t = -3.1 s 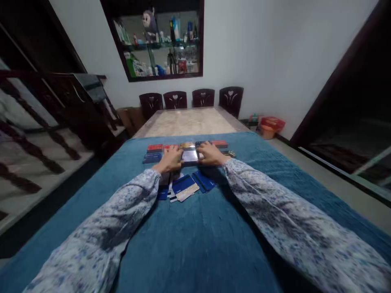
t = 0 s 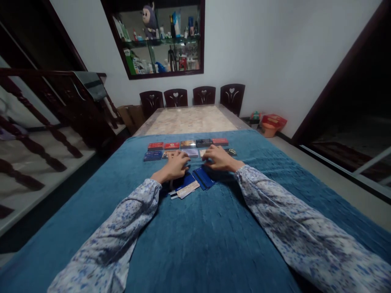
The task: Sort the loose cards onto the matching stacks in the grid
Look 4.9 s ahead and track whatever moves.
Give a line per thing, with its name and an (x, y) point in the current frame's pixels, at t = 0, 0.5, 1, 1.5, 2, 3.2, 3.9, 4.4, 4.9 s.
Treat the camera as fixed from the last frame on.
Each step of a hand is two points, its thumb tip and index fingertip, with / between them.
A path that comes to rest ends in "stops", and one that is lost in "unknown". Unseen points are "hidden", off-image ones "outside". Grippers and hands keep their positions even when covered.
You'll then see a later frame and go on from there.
blue card with white text: (203, 178) (203, 178) (205, 176) (205, 177) (206, 176) (208, 176) (206, 169) (204, 166) (203, 165)
left hand: (186, 168)/(192, 164) (191, 178)/(204, 177) (196, 180)/(201, 176) (197, 178)/(202, 179) (200, 181)/(203, 178) (202, 181)/(202, 184) (194, 168)/(202, 168) (193, 167)/(200, 164) (194, 167)/(198, 164)
right hand: (206, 165)/(203, 162) (207, 177)/(207, 175) (204, 186)/(205, 174) (210, 183)/(206, 174) (214, 182)/(205, 173) (214, 181)/(210, 176) (217, 167)/(211, 169) (214, 166)/(207, 165) (212, 167)/(206, 162)

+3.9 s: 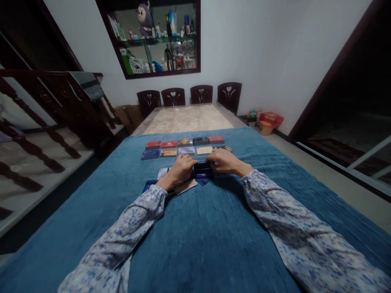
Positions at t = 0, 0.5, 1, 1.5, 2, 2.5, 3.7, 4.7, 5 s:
blue card with white text: (202, 166) (200, 164) (199, 163) (198, 162) (198, 160) (196, 159) (176, 161) (152, 155) (151, 155)
left hand: (191, 165)/(199, 165) (189, 164)/(196, 161) (190, 165)/(195, 162) (186, 163)/(191, 159) (186, 163)/(190, 157) (187, 165)/(189, 153) (168, 168)/(172, 155) (144, 162)/(149, 154) (144, 161)/(149, 154)
right hand: (213, 164)/(207, 166) (210, 163)/(204, 162) (208, 164)/(202, 160) (209, 165)/(203, 156) (208, 164)/(202, 154) (207, 163)/(201, 153) (187, 166)/(184, 158) (159, 160)/(160, 153) (158, 160)/(160, 153)

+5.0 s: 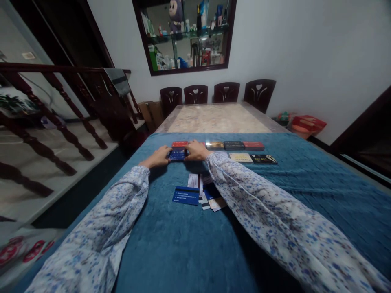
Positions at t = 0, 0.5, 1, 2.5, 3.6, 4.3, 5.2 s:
blue card with white text: (186, 195) (186, 195) (186, 195) (186, 195) (187, 202) (188, 195) (188, 182)
left hand: (169, 160)/(174, 153) (170, 159)/(174, 153) (169, 159)/(174, 155) (168, 170)/(173, 161) (178, 203)/(181, 187) (177, 193)/(180, 191) (175, 183)/(178, 185)
right hand: (185, 160)/(186, 153) (185, 160)/(186, 154) (184, 160)/(185, 155) (191, 159)/(190, 160) (194, 204)/(190, 192) (194, 195)/(189, 188) (190, 176)/(188, 174)

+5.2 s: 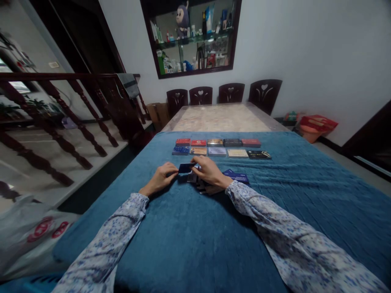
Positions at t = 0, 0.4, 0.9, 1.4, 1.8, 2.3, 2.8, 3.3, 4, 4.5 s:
blue card with white text: (187, 168) (185, 167) (184, 169) (182, 169) (183, 169) (183, 168) (184, 168) (184, 167) (179, 154) (180, 150)
left hand: (178, 173)/(180, 175) (176, 169)/(179, 168) (178, 170)/(179, 170) (173, 171)/(176, 168) (173, 173)/(175, 165) (174, 174)/(177, 163) (175, 175)/(177, 162) (175, 174)/(179, 162) (171, 161)/(175, 152) (173, 156)/(176, 149)
right hand: (190, 167)/(189, 165) (189, 165)/(187, 164) (187, 168)/(186, 167) (192, 168)/(187, 166) (194, 170)/(186, 165) (193, 172)/(188, 162) (194, 173)/(190, 162) (192, 174)/(190, 164) (186, 162)/(187, 154) (186, 156)/(187, 149)

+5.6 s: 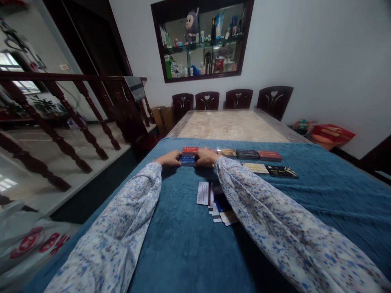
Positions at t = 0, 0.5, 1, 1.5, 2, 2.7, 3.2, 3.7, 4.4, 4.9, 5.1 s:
lavender card with magnetic stripe: (205, 194) (205, 194) (205, 194) (205, 194) (205, 194) (205, 194) (199, 191) (196, 191) (192, 186) stops
left hand: (179, 165)/(184, 162) (180, 165)/(185, 160) (180, 164)/(183, 156) (178, 164)/(180, 160) (189, 179)/(190, 176) (210, 202)/(203, 193) (196, 199)/(194, 195) (191, 198)/(189, 195) (179, 188)/(185, 189) (180, 184)/(185, 177) (180, 186)/(185, 178)
right hand: (195, 166)/(196, 161) (195, 167)/(196, 161) (197, 166)/(195, 157) (202, 162)/(200, 162) (211, 172)/(208, 173) (208, 184)/(208, 183) (209, 185)/(205, 185) (205, 189)/(201, 187) (200, 182)/(197, 182) (203, 180)/(197, 175) (203, 184)/(197, 174)

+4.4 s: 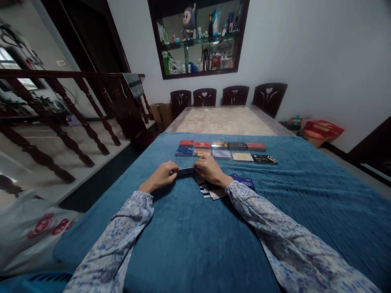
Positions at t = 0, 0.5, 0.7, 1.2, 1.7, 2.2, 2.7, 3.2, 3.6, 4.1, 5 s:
lavender card with magnetic stripe: (186, 170) (186, 170) (186, 169) (186, 169) (187, 168) (188, 168) (193, 166) (207, 161) (216, 156) (220, 152) (220, 152)
left hand: (176, 174)/(181, 175) (177, 171)/(182, 165) (177, 173)/(181, 166) (179, 175)/(181, 166) (179, 176)/(182, 164) (180, 175)/(183, 168) (185, 172)/(188, 165) (198, 167)/(201, 159) (207, 161)/(211, 154) (213, 158)/(214, 153) (213, 157)/(213, 155)
right hand: (194, 169)/(192, 170) (196, 168)/(191, 163) (197, 171)/(192, 163) (197, 173)/(193, 164) (196, 173)/(193, 164) (197, 173)/(195, 165) (202, 171)/(201, 165) (215, 167)/(215, 162) (225, 162)/(224, 158) (229, 157)/(228, 154) (229, 159)/(228, 156)

